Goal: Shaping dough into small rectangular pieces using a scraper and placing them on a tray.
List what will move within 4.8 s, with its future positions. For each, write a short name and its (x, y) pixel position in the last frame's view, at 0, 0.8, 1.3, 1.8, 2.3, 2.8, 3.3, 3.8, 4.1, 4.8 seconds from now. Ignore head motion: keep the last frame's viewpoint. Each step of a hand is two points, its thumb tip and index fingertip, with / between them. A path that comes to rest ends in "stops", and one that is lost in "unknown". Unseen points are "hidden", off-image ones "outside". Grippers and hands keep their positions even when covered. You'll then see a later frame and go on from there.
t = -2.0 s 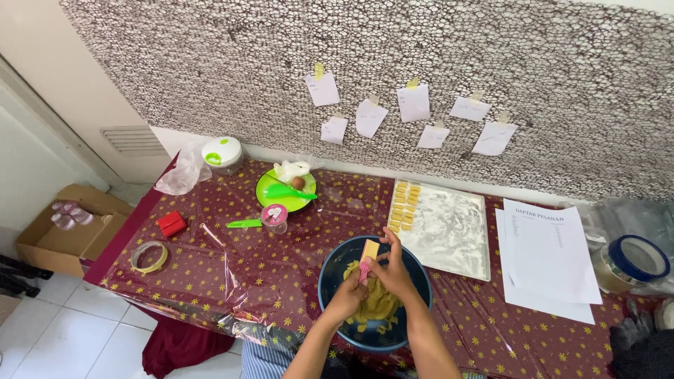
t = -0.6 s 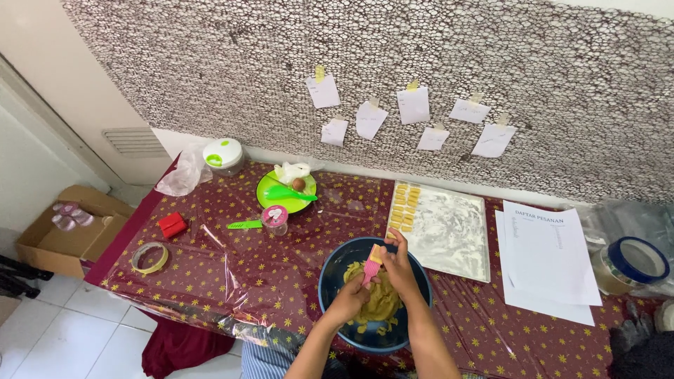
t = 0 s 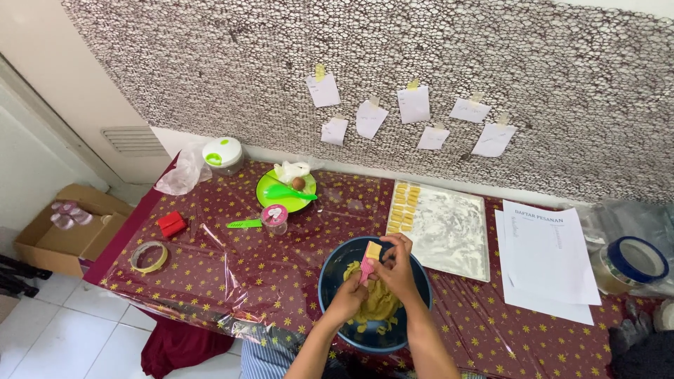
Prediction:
pink ridged plastic scraper: (368, 264) (371, 264) (367, 263) (372, 262) (379, 265) (380, 265) (378, 264) (374, 262) (368, 256) (346, 250)
small ridged piece of yellow dough: (373, 251) (375, 249) (373, 249) (377, 249) (386, 249) (387, 250) (386, 248) (396, 243) (429, 233) (407, 231)
left hand: (368, 281)/(375, 280) (370, 281)/(377, 283) (366, 282)/(375, 281) (368, 285)/(378, 284) (371, 289)/(381, 288) (373, 290)/(381, 289) (371, 289)/(381, 288) (368, 288)/(380, 285) (364, 279)/(376, 276) (350, 271)/(360, 266)
right hand: (370, 259)/(379, 240) (377, 251)/(379, 250) (372, 255)/(374, 250) (379, 249)/(377, 243) (394, 243)/(393, 262) (395, 243)/(396, 264) (395, 243)/(387, 258) (401, 245)/(394, 242) (428, 238)/(429, 229) (414, 232)/(410, 231)

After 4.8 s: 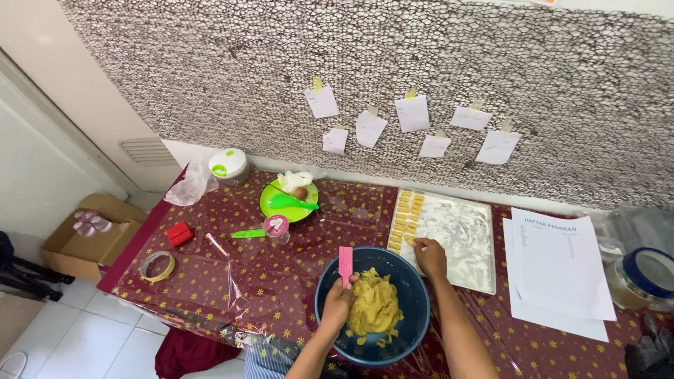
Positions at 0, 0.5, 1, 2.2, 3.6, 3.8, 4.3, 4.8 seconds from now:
right hand: (416, 242)/(413, 240) (418, 240)/(414, 238) (413, 240)/(413, 241) (378, 262)/(371, 248) (371, 275)/(370, 271) (368, 273)/(369, 275) (370, 283)/(369, 277) (371, 274)/(370, 270)

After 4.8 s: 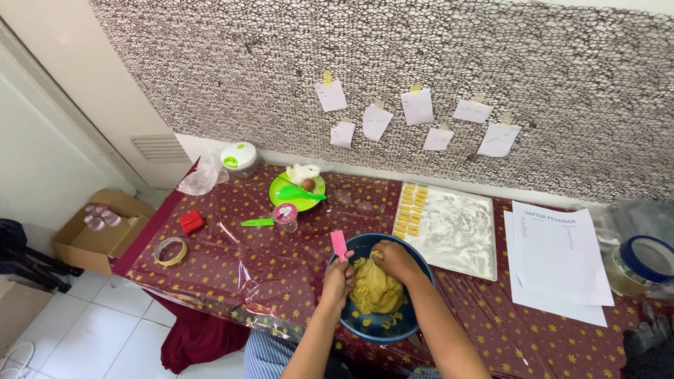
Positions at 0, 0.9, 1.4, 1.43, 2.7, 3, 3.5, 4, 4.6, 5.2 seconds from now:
small lump of yellow dough: (376, 255) (381, 237) hidden hidden (387, 254) (386, 254) (387, 253) (394, 256) (390, 250) (388, 250)
right hand: (373, 256)/(371, 252) (380, 238)/(379, 231) (372, 261)/(367, 261) (370, 263)/(367, 261) (377, 253)/(375, 250) (378, 250)/(376, 248) (380, 248)/(378, 248) (387, 235)/(389, 251) (387, 232)/(385, 251) (383, 237)/(384, 251)

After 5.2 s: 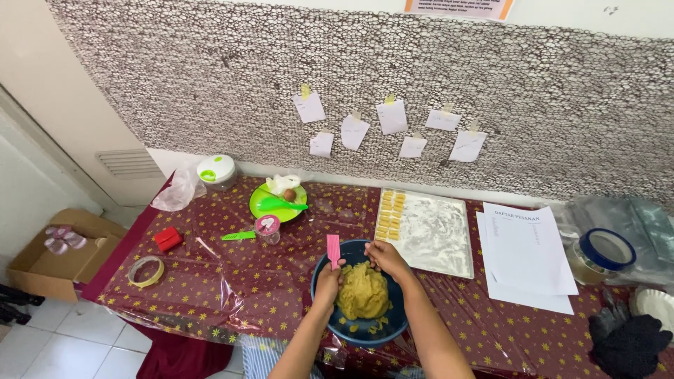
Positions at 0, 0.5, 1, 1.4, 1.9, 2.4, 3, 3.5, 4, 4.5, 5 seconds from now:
pink ridged plastic scraper: (333, 247) (352, 222) (362, 211) (357, 215) (374, 225) (383, 209) (394, 213) (387, 241) (379, 250) stops
small lump of yellow dough: (371, 255) hidden hidden hidden hidden hidden hidden hidden hidden (404, 263) (407, 265)
left hand: (337, 267)/(345, 260) (351, 243)/(361, 239) (363, 228)/(360, 223) (350, 234)/(354, 236) (366, 242)/(369, 247) (383, 228)/(385, 229) (386, 230)/(390, 230) (382, 253)/(388, 265) (374, 258)/(381, 272) stops
right hand: (365, 243)/(367, 256) (371, 246)/(368, 256) (376, 253)/(372, 259) (374, 258)/(372, 264) (385, 250)/(387, 263) (383, 255)/(389, 266) (387, 254)/(386, 260) (408, 250)/(414, 272) (409, 255)/(418, 273) (398, 262)/(397, 250) (404, 259)/(397, 263)

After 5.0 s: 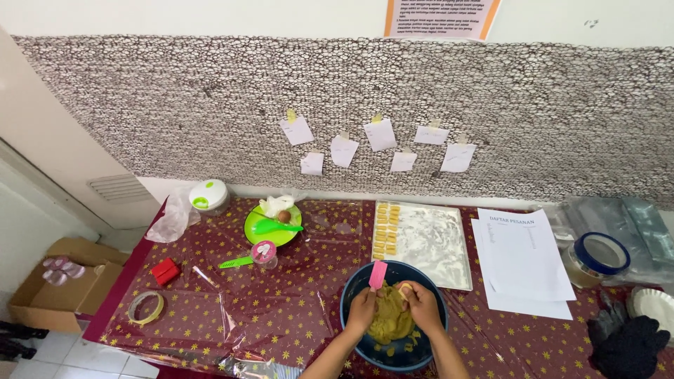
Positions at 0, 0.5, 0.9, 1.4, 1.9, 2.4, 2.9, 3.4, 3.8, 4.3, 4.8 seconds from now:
pink ridged plastic scraper: (378, 276) (379, 275) (380, 276) (386, 283) (392, 288) (389, 285) (398, 287) stops
small lump of yellow dough: (405, 291) (403, 290) (403, 291) (401, 286) (392, 290) (388, 290) (392, 293) stops
left hand: (373, 286)/(381, 297) (374, 286)/(382, 298) (375, 288)/(383, 298) (380, 300)/(387, 298) (387, 295)/(391, 304) (386, 291)/(383, 305) (389, 295)/(393, 293) (392, 297)/(388, 306) stops
right hand: (402, 285)/(395, 288) (399, 289)/(392, 288) (400, 289)/(393, 291) (400, 288)/(401, 278) (394, 296)/(397, 270) (391, 298)/(390, 278) (392, 295)/(398, 274) (397, 291)/(392, 279) (397, 291)/(392, 291) (396, 295)/(393, 290) (394, 297)/(392, 287)

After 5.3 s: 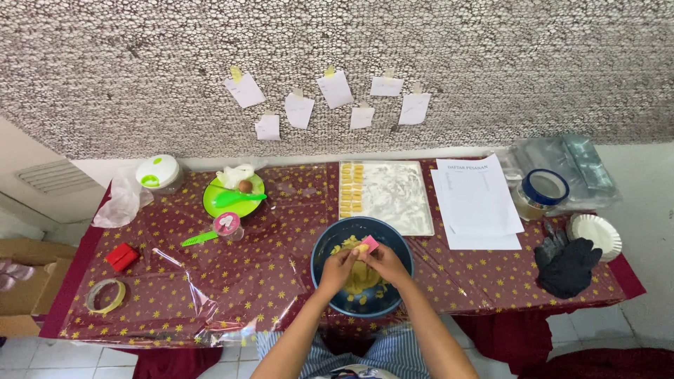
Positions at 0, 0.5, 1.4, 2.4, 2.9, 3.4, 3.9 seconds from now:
pink ridged plastic scraper: (366, 246) (363, 245) (372, 248) (371, 247) (371, 248) (366, 253) (364, 261)
left hand: (356, 248)/(361, 258) (353, 239)/(357, 261) (363, 256)/(354, 271) (358, 252)/(359, 270) (363, 256)/(361, 270) (362, 260)/(366, 271) (361, 258)/(358, 278)
right hand: (359, 252)/(359, 246) (361, 246)/(362, 252) (365, 250)/(363, 252) (364, 250)/(366, 256) stops

